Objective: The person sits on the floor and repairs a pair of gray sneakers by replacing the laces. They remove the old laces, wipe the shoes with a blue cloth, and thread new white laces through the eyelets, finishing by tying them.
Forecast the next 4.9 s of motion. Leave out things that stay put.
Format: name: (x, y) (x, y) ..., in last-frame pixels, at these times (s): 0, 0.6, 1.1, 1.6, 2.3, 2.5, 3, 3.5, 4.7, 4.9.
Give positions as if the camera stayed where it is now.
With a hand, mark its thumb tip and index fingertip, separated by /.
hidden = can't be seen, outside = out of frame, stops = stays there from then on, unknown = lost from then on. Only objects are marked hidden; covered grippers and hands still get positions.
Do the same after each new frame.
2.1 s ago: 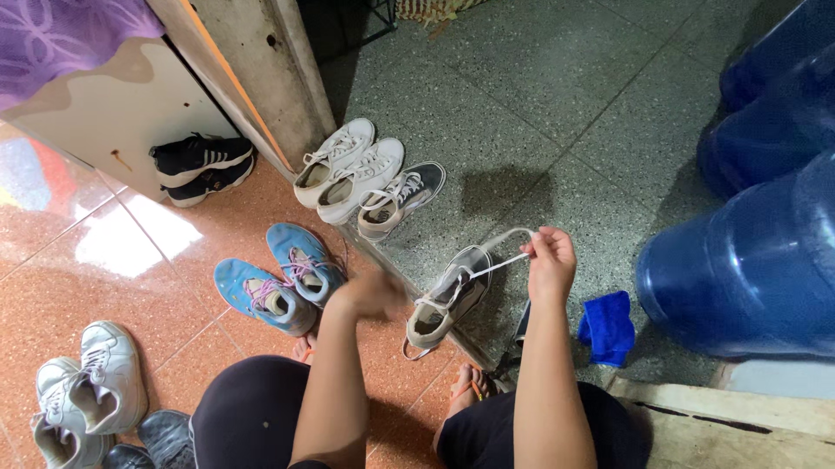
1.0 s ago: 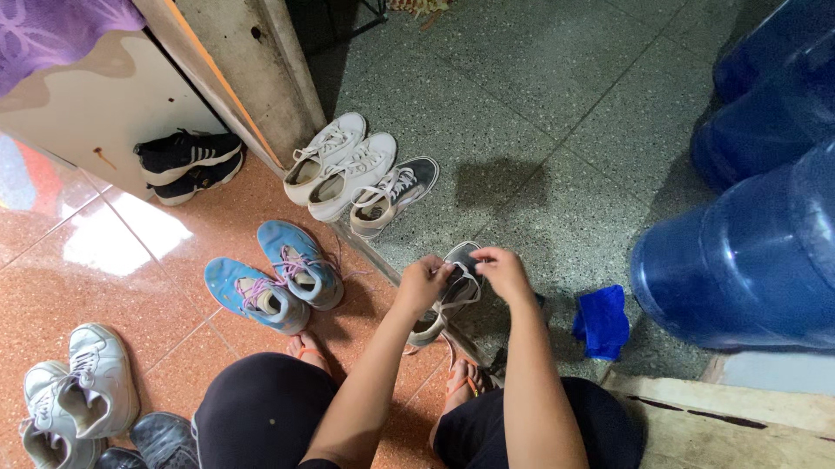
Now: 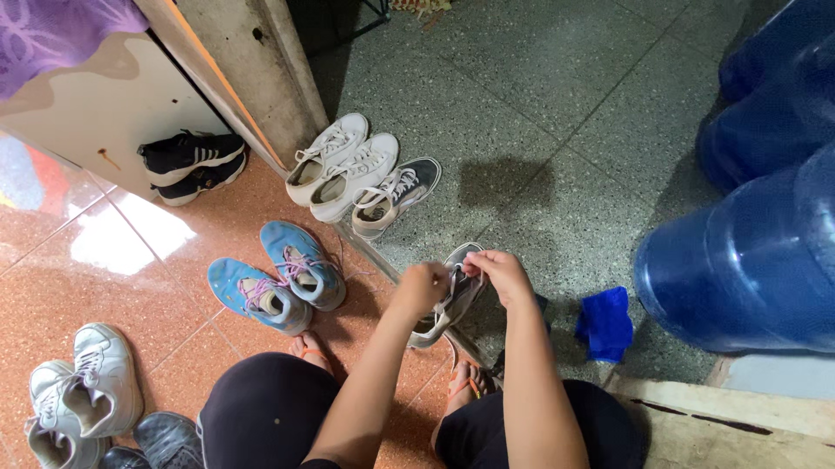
white shoelace: (454, 279) (446, 258) (401, 248) (442, 231) (498, 242) (500, 240) (497, 241) (496, 244) (494, 248) (460, 257)
left hand: (450, 283)/(447, 275) (438, 264)/(449, 262) (340, 216)/(343, 208) (434, 160)/(433, 155) (443, 278)/(443, 266) (441, 279)/(444, 268) (442, 275)/(440, 269) (446, 281)/(444, 281) (437, 284)/(438, 284) (413, 273)/(415, 278)
right hand: (472, 255)/(466, 261) (476, 240)/(463, 234) (460, 284)/(460, 285) (465, 284)/(461, 282) (456, 257)/(462, 259) (454, 258)/(460, 260) (450, 263)/(454, 260) (450, 266)/(454, 264) (460, 269)/(464, 259) (455, 270)/(465, 258)

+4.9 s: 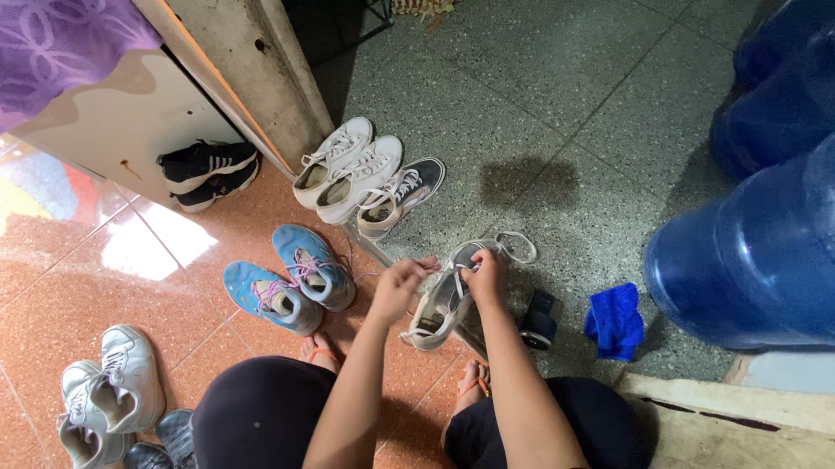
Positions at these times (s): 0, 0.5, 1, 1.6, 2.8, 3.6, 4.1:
gray sneaker: (447, 297) (448, 293) (453, 291) (467, 288) (446, 300) (447, 302) (456, 299)
white shoelace: (467, 259) (396, 282) (462, 270) (469, 275) (443, 287) (450, 285) (457, 277)
left hand: (419, 277)/(421, 281) (308, 262)/(313, 262) (426, 278)/(428, 268) (448, 294)/(457, 283) (383, 252)/(388, 261) (421, 294)/(419, 287) (439, 288)/(437, 281)
right hand: (463, 272)/(474, 261) (474, 265)/(486, 259) (491, 255)/(500, 251) (499, 253)/(505, 260) (475, 257)/(476, 262) (473, 261)/(473, 262) (468, 286)/(474, 286)

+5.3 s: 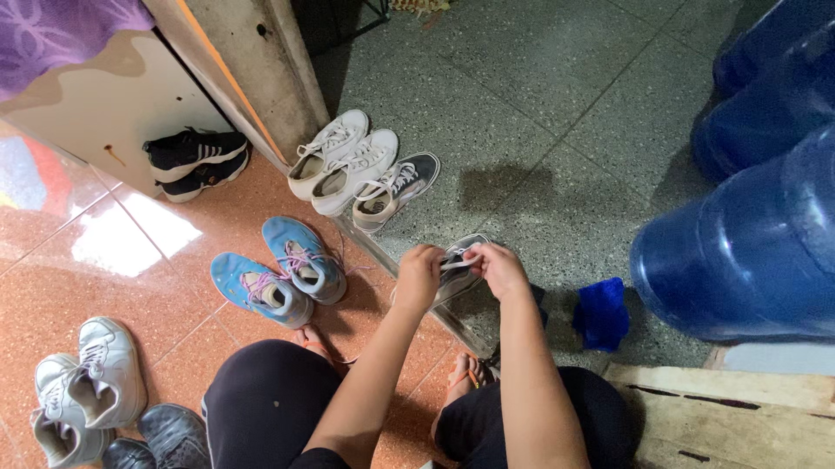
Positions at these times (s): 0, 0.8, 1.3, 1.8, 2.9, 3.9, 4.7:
white shoelace: (454, 262) (433, 257) (416, 248) (430, 222) (450, 217) (448, 236) (451, 236)
left hand: (439, 258)/(442, 254) (419, 230)/(426, 227) (401, 220)/(409, 217) (404, 180)/(407, 177) (479, 255)/(464, 254) (460, 271)/(458, 268) (457, 273)/(462, 267)
right hand: (477, 247)/(471, 250) (445, 270)/(436, 266) (440, 277)/(438, 255) (463, 263)/(466, 262) (474, 250)/(466, 257) (479, 262)/(482, 261) (472, 270)/(476, 269)

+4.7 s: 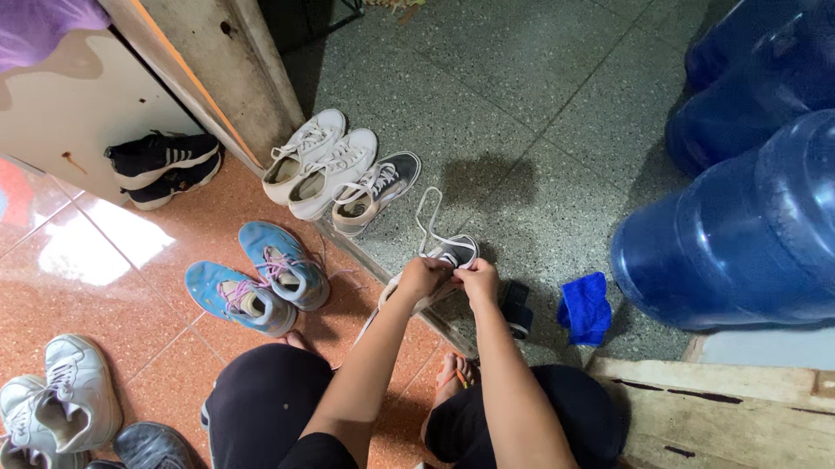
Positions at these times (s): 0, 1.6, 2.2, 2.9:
white shoelace: (434, 237) (422, 274) (442, 262) (424, 290)
left hand: (442, 274)/(446, 269) (380, 266)/(386, 265) (422, 272)/(422, 273) (398, 297)/(393, 293)
right hand: (456, 271)/(460, 270) (464, 260)/(482, 246) (455, 274)/(481, 248) (455, 266)/(456, 263)

